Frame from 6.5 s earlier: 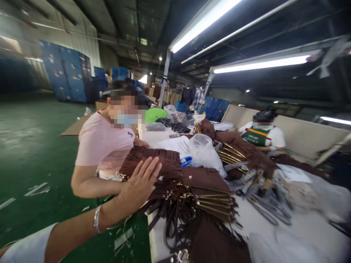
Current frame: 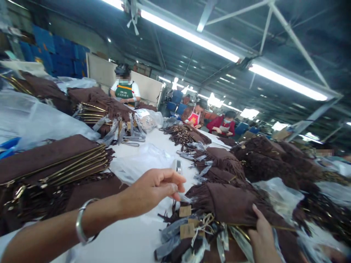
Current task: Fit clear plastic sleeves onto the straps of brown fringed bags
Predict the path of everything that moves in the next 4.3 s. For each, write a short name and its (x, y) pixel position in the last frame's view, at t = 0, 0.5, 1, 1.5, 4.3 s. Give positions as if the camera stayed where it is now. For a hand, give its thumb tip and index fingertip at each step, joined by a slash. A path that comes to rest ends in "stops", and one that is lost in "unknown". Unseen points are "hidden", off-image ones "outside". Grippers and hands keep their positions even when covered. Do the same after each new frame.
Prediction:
brown fringed bag with paper tag: hidden hidden (52, 199) (49, 155) (42, 159)

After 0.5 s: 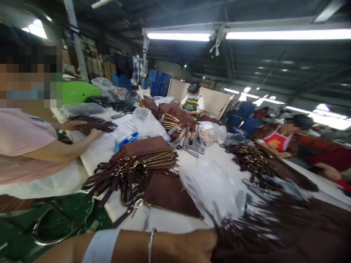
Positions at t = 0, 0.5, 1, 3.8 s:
brown fringed bag with paper tag: hidden (154, 179) (147, 146) (144, 147)

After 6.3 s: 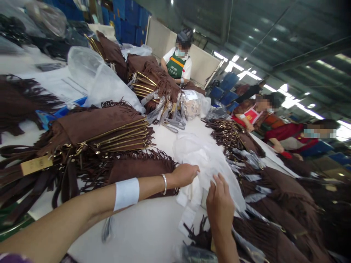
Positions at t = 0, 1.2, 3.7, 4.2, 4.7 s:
clear plastic sleeve: hidden (172, 232) outside outside outside
left hand: (195, 173)/(198, 173) (178, 229)/(173, 231) outside outside unknown
right hand: (207, 193)/(207, 184) (186, 219)/(181, 220) unknown

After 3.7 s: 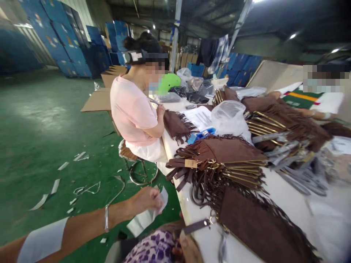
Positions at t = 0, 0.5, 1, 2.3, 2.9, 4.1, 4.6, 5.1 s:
brown fringed bag with wrist strap: (263, 228) (263, 228) (263, 228) (263, 228) (260, 236) (262, 240) (260, 237) (259, 238)
clear plastic sleeve: (149, 213) (163, 219) (158, 224) (147, 236) (148, 232) (165, 231) (158, 246) (163, 230)
left hand: (165, 205)/(160, 207) (170, 222)/(164, 225) unknown

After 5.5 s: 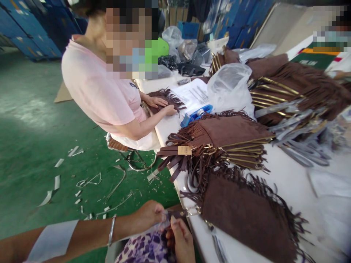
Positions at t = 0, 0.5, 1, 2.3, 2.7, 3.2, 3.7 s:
brown fringed bag with wrist strap: (245, 216) (247, 217) (248, 218) (253, 217) (255, 216) (258, 220) (260, 221)
clear plastic sleeve: (152, 229) (161, 229) (167, 228) (173, 229) (178, 227) (177, 233) (182, 227)
left hand: (165, 219)/(163, 228) (186, 210)/(179, 225) (189, 208)/(186, 225) (191, 222)/(183, 226) (189, 224)/(186, 230) (198, 222)/(194, 231) (190, 222)/(190, 224)
right hand: (176, 218)/(170, 231) (190, 228)/(185, 223) (195, 225)/(191, 215) (203, 216)/(202, 213) (205, 215)/(205, 212) (207, 214)/(208, 214) (209, 217)/(209, 213)

